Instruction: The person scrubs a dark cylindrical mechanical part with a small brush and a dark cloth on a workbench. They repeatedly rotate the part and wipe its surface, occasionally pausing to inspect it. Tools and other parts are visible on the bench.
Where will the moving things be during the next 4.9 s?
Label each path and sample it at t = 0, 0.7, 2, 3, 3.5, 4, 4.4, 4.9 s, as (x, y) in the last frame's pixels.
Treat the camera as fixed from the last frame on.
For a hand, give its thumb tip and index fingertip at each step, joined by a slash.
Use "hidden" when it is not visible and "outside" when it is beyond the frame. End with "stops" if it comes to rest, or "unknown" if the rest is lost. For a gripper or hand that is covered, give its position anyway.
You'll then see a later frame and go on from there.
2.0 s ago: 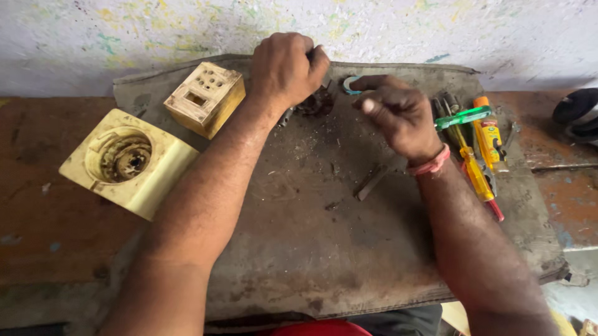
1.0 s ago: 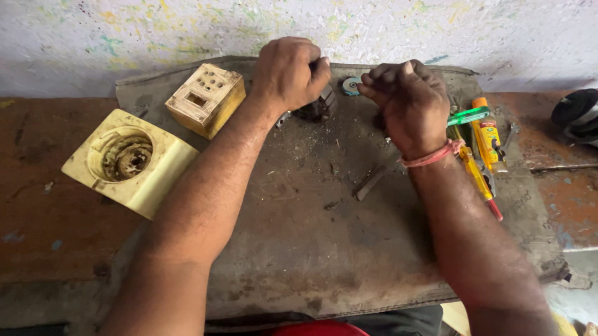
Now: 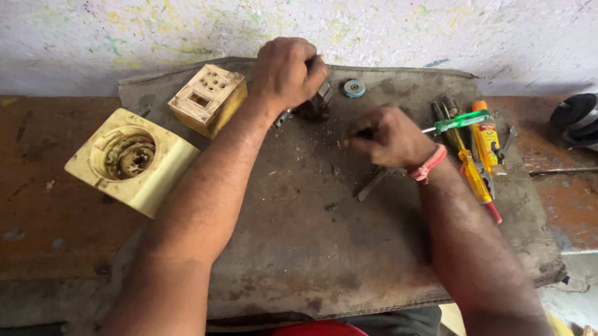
right hand: (350, 138)/(349, 142) (430, 78)/(455, 47) (408, 123)/(405, 125) (373, 95)/(375, 99) (441, 73)/(442, 73) (364, 145)/(370, 127) (350, 113)/(367, 74) (340, 119)/(337, 110)

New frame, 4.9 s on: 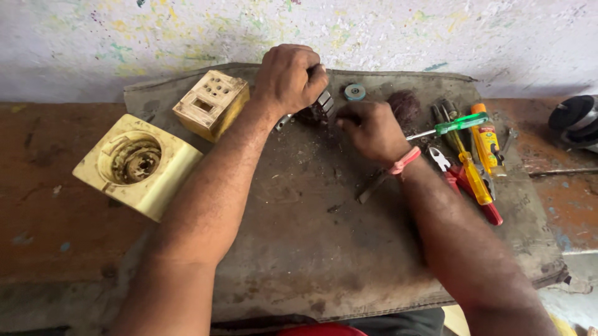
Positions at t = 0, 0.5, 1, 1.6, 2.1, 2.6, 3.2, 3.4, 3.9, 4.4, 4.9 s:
right hand: (341, 123)/(338, 114) (331, 134)/(345, 88) (339, 109)/(351, 124) (372, 123)/(368, 121) (400, 99)/(391, 113) (327, 141)/(349, 86) (352, 101)/(340, 102) (352, 118)/(345, 126) (325, 158)/(333, 162) (347, 148)/(352, 158) (404, 125)/(392, 136)

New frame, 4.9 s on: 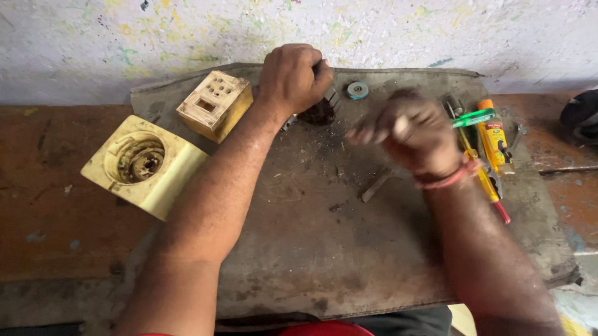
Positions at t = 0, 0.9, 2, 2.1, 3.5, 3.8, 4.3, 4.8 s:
left hand: (326, 62)/(313, 78) (325, 64)/(317, 76) (320, 65)/(313, 75) (319, 62)/(312, 76) (320, 56)/(313, 74) (324, 61)/(316, 75) (324, 65)/(317, 76) (308, 50)/(303, 69)
right hand: (403, 120)/(391, 132) (336, 130)/(349, 79) (416, 78)/(413, 92) (396, 147)/(396, 152) (385, 85)/(384, 91) (381, 76)/(377, 84) (427, 74)/(419, 81) (469, 70)/(466, 77)

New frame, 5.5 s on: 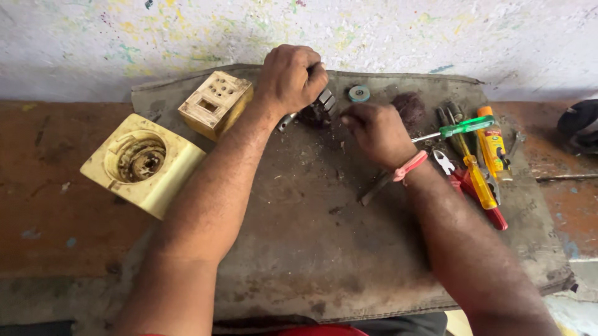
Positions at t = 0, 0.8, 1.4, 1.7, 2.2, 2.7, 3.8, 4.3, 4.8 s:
left hand: (321, 68)/(314, 78) (316, 65)/(312, 80) (327, 70)/(318, 79) (328, 61)/(317, 73) (330, 59)/(320, 76) (330, 78)/(319, 87) (315, 68)/(308, 82) (316, 66)/(311, 80) (324, 67)/(315, 83)
right hand: (344, 121)/(345, 108) (397, 122)/(394, 136) (447, 73)/(432, 82) (372, 140)/(364, 149) (370, 147)/(369, 160) (468, 72)/(456, 81) (368, 105)/(370, 107) (348, 132)/(351, 132) (391, 107)/(384, 115)

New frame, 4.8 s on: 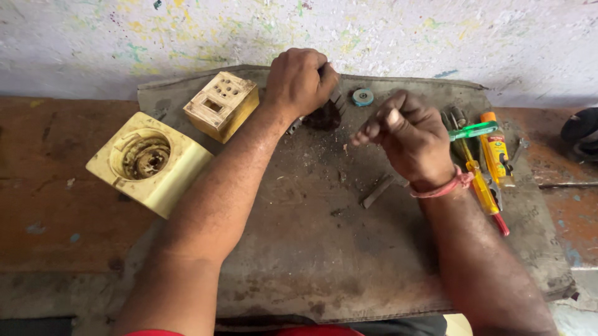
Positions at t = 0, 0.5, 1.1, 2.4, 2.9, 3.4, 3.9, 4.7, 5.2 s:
dark cylindrical motor stator with copper windings: (323, 111) (322, 110) (324, 110) (327, 96) (331, 108) (334, 109) (332, 109) (338, 110) (336, 116)
left hand: (330, 65)/(320, 81) (327, 70)/(316, 82) (332, 72)/(321, 82) (324, 48)/(318, 69) (337, 58)/(327, 83) (342, 62)/(332, 79) (342, 62)/(331, 82) (341, 64)/(352, 59) (345, 72)/(358, 63)
right hand: (398, 106)/(391, 114) (383, 110)/(394, 84) (353, 103)/(357, 100) (345, 134)/(357, 92) (350, 127)/(356, 107) (377, 92)/(380, 97) (386, 80)/(382, 90) (345, 133)/(347, 133) (371, 47)/(358, 62)

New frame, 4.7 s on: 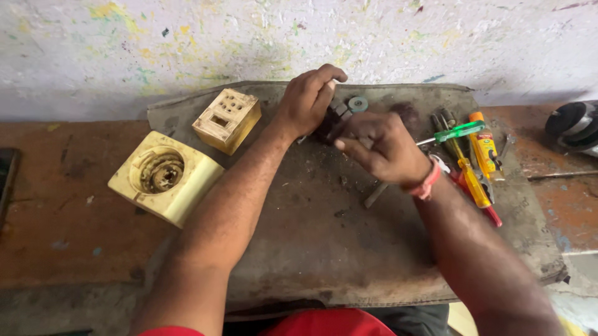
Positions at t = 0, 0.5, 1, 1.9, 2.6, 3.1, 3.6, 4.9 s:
left hand: (333, 81)/(343, 75) (337, 87)/(348, 79) (349, 93)/(349, 86) (351, 103)/(353, 93) (331, 89)/(331, 85) (335, 90)/(325, 92) (335, 95)/(324, 96) (329, 81)/(320, 87)
right hand: (341, 144)/(342, 144) (358, 67)/(348, 80) (412, 95)/(390, 104) (373, 112)/(374, 106) (400, 108)/(403, 113) (359, 119)/(368, 93) (362, 109)/(361, 107) (377, 111)/(374, 120)

